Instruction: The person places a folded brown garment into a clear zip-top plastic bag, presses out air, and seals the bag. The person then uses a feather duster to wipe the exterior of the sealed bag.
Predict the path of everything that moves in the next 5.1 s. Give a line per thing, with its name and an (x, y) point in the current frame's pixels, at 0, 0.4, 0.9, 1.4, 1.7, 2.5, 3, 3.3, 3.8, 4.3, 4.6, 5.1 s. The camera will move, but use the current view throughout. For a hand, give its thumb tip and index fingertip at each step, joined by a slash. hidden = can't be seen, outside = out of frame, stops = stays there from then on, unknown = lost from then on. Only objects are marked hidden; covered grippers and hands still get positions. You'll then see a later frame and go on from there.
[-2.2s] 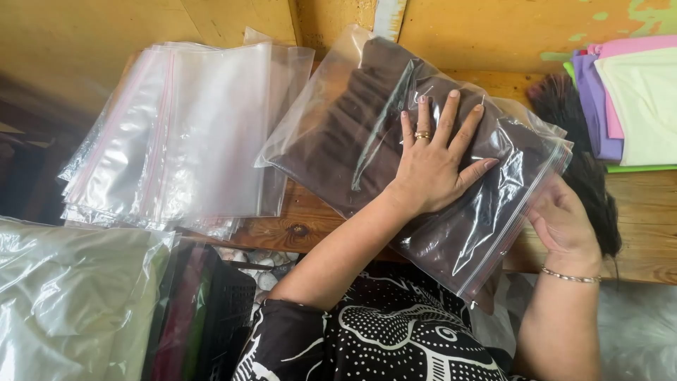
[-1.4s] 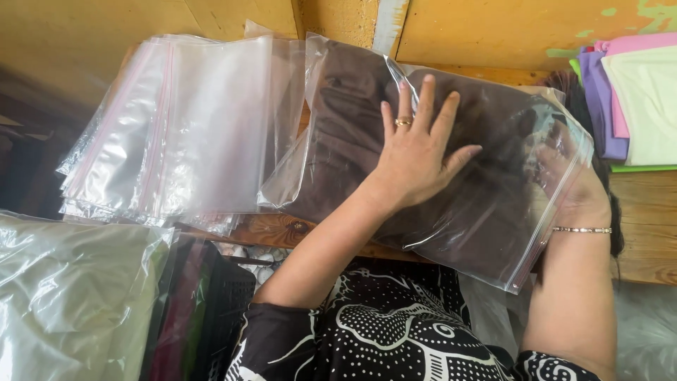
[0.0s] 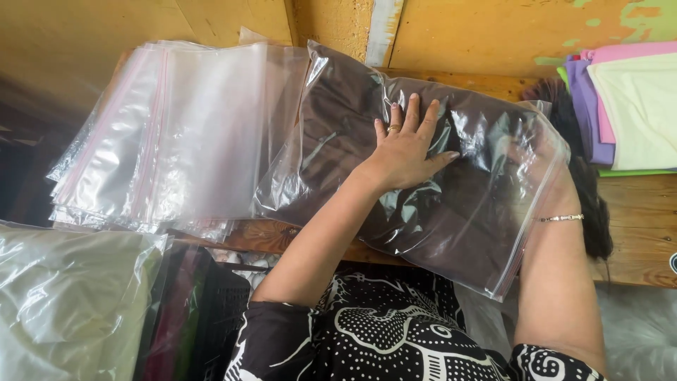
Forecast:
clear zip-top plastic bag: (418, 169) (437, 182) (423, 179) (418, 179) (424, 181) (417, 180) (417, 175) (411, 176) (409, 173) (409, 172) (413, 170) (408, 174)
folded brown garment: (413, 167) (418, 181) (415, 179) (410, 177) (412, 181) (407, 180) (407, 176) (398, 174) stops
left hand: (452, 155)/(435, 104) (461, 173)/(455, 103) (428, 128)/(410, 82) (419, 125)/(396, 80) (417, 128)/(395, 82) (479, 155)/(443, 104) (448, 172)/(435, 116) (455, 153)/(445, 104) (450, 146)/(440, 106) (461, 158)/(456, 114) (460, 138)/(451, 99) (429, 128)/(426, 98)
right hand: (512, 115)/(514, 108) (535, 121)/(537, 118) (486, 158)/(529, 115) (483, 146)/(513, 110) (508, 160)/(511, 112) (454, 151)/(475, 141) (490, 141)/(493, 137) (480, 129)/(494, 136) (456, 113)/(485, 120) (472, 141)/(503, 132) (477, 139)/(494, 119) (476, 139)/(498, 130)

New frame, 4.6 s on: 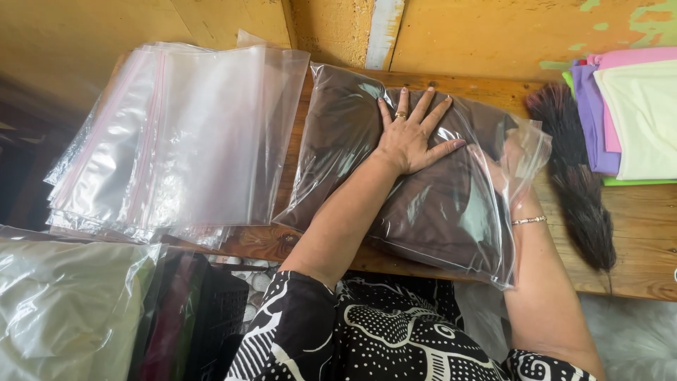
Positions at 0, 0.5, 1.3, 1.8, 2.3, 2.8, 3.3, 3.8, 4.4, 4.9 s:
clear zip-top plastic bag: (413, 175) (407, 179) (400, 175) (402, 180) (399, 180) (408, 167) (402, 170) (403, 171) (397, 164) (424, 195)
folded brown garment: (402, 173) (398, 177) (390, 173) (394, 178) (389, 178) (397, 165) (387, 168) (389, 168) (390, 164) (415, 195)
left hand: (461, 143)/(452, 103) (428, 134)/(426, 102) (443, 192)/(430, 133) (436, 200)/(426, 150) (437, 197)/(424, 148) (452, 174)/(431, 124) (466, 204)/(445, 147) (464, 208)/(444, 152) (432, 173)/(426, 142) (446, 165)/(421, 130)
right hand: (479, 143)/(497, 122) (478, 144)/(500, 135) (461, 173)/(475, 133) (501, 149)/(499, 147) (490, 204)/(501, 194) (534, 206)/(536, 192) (497, 261)/(498, 240) (541, 224)/(538, 210) (435, 175)/(458, 143) (474, 200)/(496, 159)

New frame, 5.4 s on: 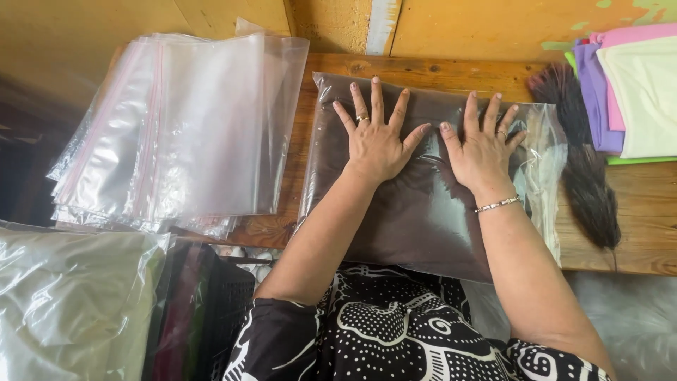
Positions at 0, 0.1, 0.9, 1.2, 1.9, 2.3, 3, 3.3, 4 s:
clear zip-top plastic bag: (432, 178) (431, 178) (429, 180) (431, 178) (432, 175) (433, 178) (430, 176) (437, 155) (431, 161)
folded brown garment: (419, 178) (418, 178) (417, 180) (417, 179) (421, 175) (421, 179) (418, 176) (422, 155) (421, 161)
left hand: (428, 127)/(405, 93) (426, 129)/(404, 96) (423, 128)/(401, 100) (424, 128)/(400, 101) (423, 119)/(401, 91) (424, 124)/(401, 101) (398, 121)/(395, 109) (415, 104)/(406, 69) (423, 156)/(400, 116)
right hand: (442, 127)/(472, 97) (442, 127)/(471, 98) (436, 126)/(464, 98) (436, 126)/(464, 98) (435, 117)/(462, 93) (434, 121)/(462, 96) (439, 121)/(466, 98) (442, 98)/(477, 71) (450, 112)/(481, 90)

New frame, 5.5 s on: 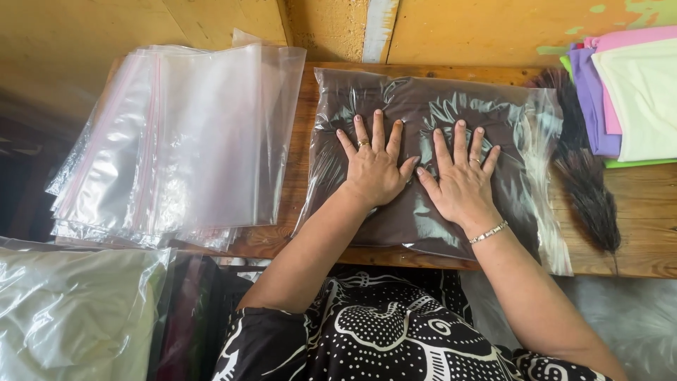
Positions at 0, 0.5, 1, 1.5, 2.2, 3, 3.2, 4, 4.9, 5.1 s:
clear zip-top plastic bag: (432, 164) (429, 163) (428, 180) (429, 181) (429, 183) (428, 183) (428, 183) (421, 179) (436, 180) (437, 179)
folded brown garment: (419, 164) (419, 163) (417, 180) (417, 181) (416, 183) (415, 183) (415, 184) (411, 181) (424, 181) (425, 181)
left hand: (416, 160)/(398, 123) (416, 158)/(397, 123) (405, 183)/(388, 159) (415, 127)/(407, 99) (413, 133)/(404, 108) (413, 136)/(405, 110) (414, 137)/(407, 110) (407, 132)/(400, 105) (423, 207)/(407, 163) (424, 202)/(408, 158)
right hand: (419, 171)/(437, 132) (419, 169)/(434, 130) (422, 195)/(434, 158) (432, 134)/(452, 103) (428, 137)/(448, 108) (428, 139)/(449, 111) (428, 141)/(449, 113) (447, 139)/(468, 104) (433, 207)/(453, 167) (435, 201)/(454, 162)

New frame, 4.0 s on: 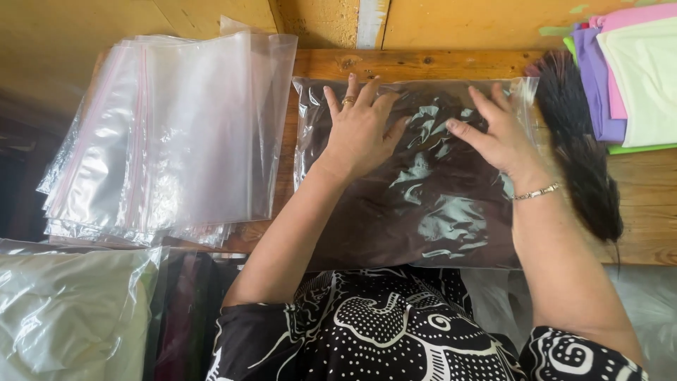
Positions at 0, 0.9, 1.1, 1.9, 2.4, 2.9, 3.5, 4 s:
clear zip-top plastic bag: (418, 173) (434, 174) (435, 173) (425, 170) (388, 181) (387, 182) (384, 188) (379, 189)
folded brown garment: (408, 175) (421, 175) (422, 175) (413, 171) (379, 180) (380, 181) (375, 187) (371, 188)
left hand: (403, 125)/(396, 97) (420, 202)/(404, 156) (421, 196)/(405, 151) (399, 192)/(391, 143) (453, 155)/(435, 112) (444, 157)/(428, 114) (492, 155)/(484, 112) (483, 160)/(475, 122)
right hand: (444, 131)/(466, 94) (431, 202)/(451, 160) (433, 195)/(452, 155) (447, 195)/(454, 158) (431, 182)/(457, 147) (458, 177)/(472, 138) (505, 109)/(507, 115) (501, 114)/(504, 117)

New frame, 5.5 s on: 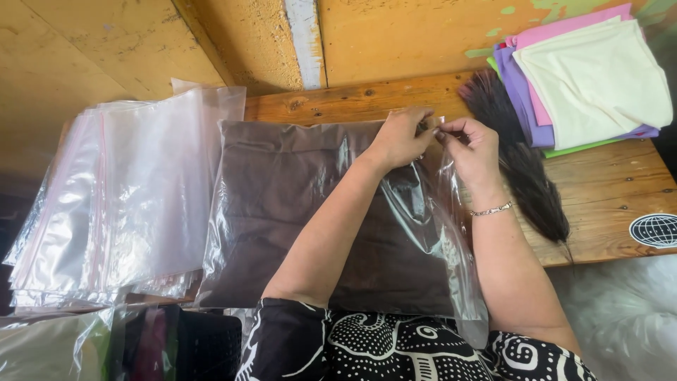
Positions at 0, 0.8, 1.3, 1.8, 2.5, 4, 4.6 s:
left hand: (432, 131)/(434, 112) (428, 124)/(431, 121) (429, 129)/(431, 126) (428, 127)/(430, 125) (426, 117)/(425, 119) (419, 122)/(411, 127) (424, 126)/(417, 131)
right hand: (438, 130)/(442, 125) (431, 129)/(436, 123) (430, 131)/(440, 119) (426, 130)/(425, 128) (429, 134)/(431, 132) (416, 147)/(424, 147) (417, 143)/(423, 142)

